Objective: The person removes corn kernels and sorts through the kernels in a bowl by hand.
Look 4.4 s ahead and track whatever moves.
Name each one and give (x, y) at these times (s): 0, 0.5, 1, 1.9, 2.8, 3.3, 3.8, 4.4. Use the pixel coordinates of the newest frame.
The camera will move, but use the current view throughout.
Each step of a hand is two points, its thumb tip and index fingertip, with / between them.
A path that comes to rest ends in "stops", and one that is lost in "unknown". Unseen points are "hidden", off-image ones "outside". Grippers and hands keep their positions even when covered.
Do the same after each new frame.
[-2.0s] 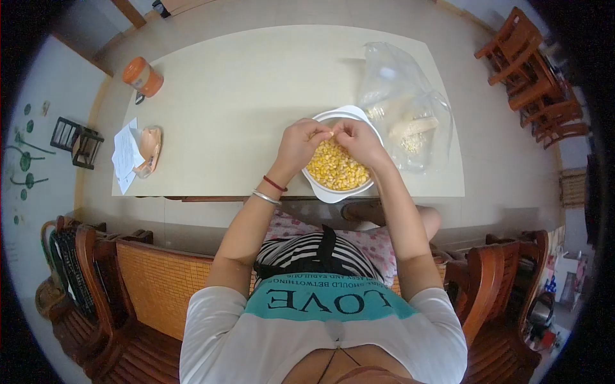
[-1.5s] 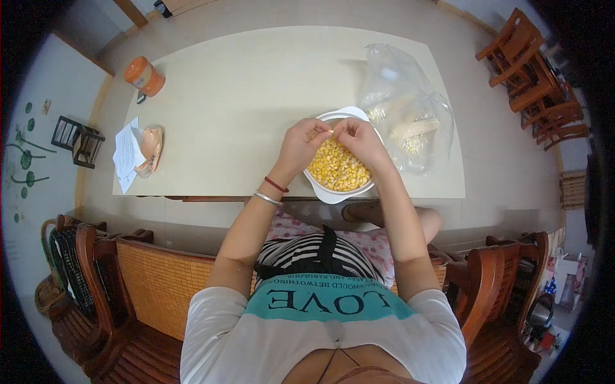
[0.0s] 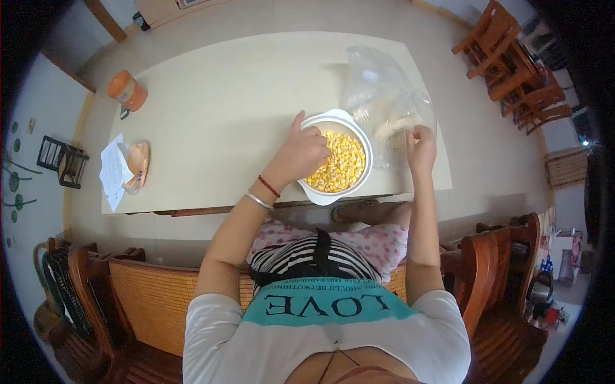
yellow corn kernel: hidden hidden hidden hidden hidden (323, 126) (331, 135) (334, 139)
left hand: (322, 159)/(324, 159) (330, 158)/(329, 155) (327, 148)/(324, 147) (312, 141)/(317, 140) (326, 147)/(322, 149) (321, 130)/(319, 125) (328, 136)/(330, 130) (330, 141)/(331, 138)
right hand: (412, 132)/(414, 132) (345, 141)/(345, 139) (338, 147)/(335, 150) (419, 129)/(413, 134) (363, 128)/(361, 130) (345, 131)/(342, 133) (335, 138)/(332, 141) (337, 140)/(334, 141)

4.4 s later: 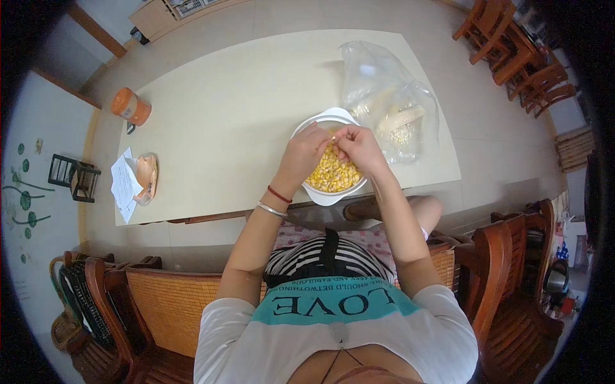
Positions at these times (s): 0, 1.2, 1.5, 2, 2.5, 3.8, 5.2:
left hand: (329, 141)/(329, 138) (318, 136)/(316, 133) (310, 141)/(309, 140) (325, 137)/(318, 137) (323, 135)/(323, 131) (326, 145)/(327, 140) (335, 145)/(341, 142)
right hand: (337, 139)/(334, 141) (357, 130)/(352, 131) (417, 125)/(411, 130) (406, 128)/(407, 129) (386, 129)/(382, 127) (334, 147)/(334, 148) (402, 289)/(399, 284)

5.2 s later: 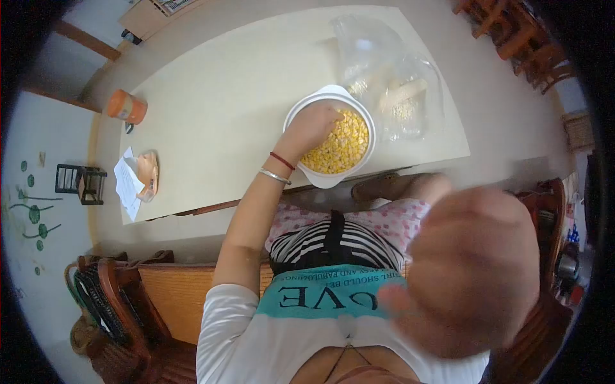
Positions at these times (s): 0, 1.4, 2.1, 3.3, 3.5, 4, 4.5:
left hand: (333, 124)/(339, 121) (326, 124)/(331, 125) (340, 112)/(345, 112) (334, 117)/(332, 134) (329, 111)/(335, 130) (334, 125)/(332, 133) (332, 129)/(332, 132)
right hand: (396, 293)/(388, 292) (413, 95)/(410, 92) (358, 106)/(354, 102) (336, 129)/(336, 121) (333, 138)/(332, 132) (337, 126)/(338, 121) (339, 127)/(341, 127)

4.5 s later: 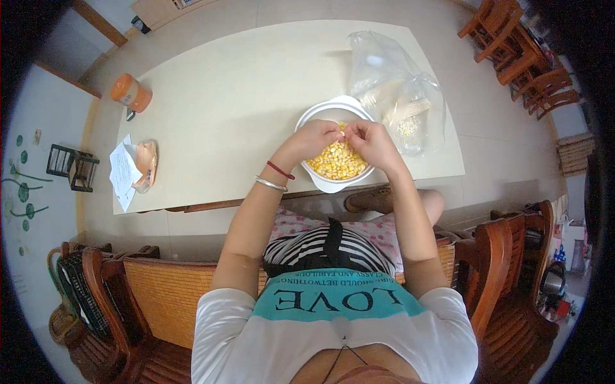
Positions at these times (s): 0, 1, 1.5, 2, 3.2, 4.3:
right hand: (348, 136)/(349, 137) (348, 135)/(347, 138) (344, 128)/(343, 134) (346, 126)/(342, 127) stops

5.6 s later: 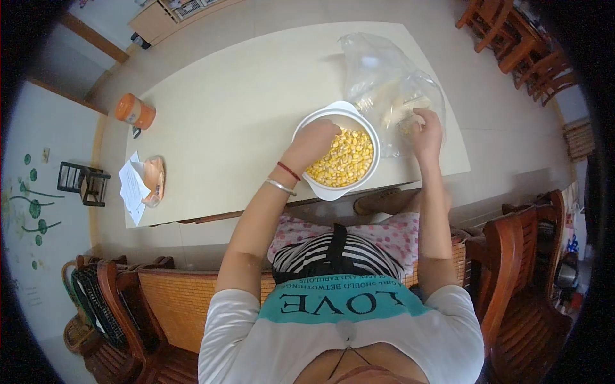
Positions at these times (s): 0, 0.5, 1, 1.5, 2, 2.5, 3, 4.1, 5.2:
right hand: (416, 122)/(417, 111) (382, 119)/(379, 114) (344, 134)/(340, 128) (344, 134)/(339, 126) (346, 134)/(344, 130) (345, 137)/(346, 135) (343, 133)/(344, 133) (418, 121)/(419, 115) (357, 122)/(354, 122)

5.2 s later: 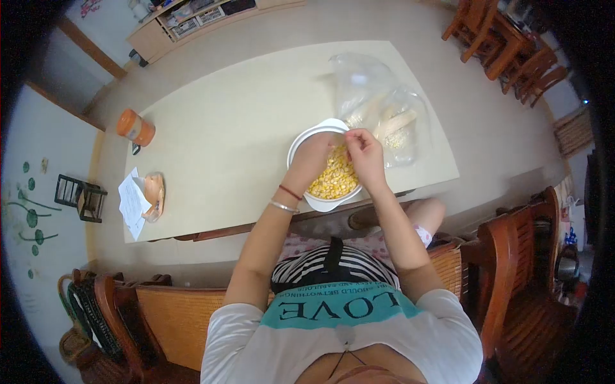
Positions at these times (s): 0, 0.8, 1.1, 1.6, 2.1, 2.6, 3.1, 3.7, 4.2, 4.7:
left hand: (329, 145)/(330, 142) (327, 148)/(326, 146) (327, 148)/(327, 145) (324, 146)/(325, 146) (318, 145)/(316, 142) (328, 149)/(330, 148) (326, 151)/(326, 152) (330, 150)/(332, 147) (329, 143)/(328, 141) (329, 142)/(329, 140)
right hand: (348, 137)/(345, 137) (333, 147)/(331, 150) (334, 147)/(332, 150) (333, 146)/(331, 148) (405, 127)/(398, 131) (405, 140)/(405, 139) (390, 131)/(389, 127) (352, 133)/(349, 128) (336, 141)/(334, 143) (335, 143)/(333, 146)

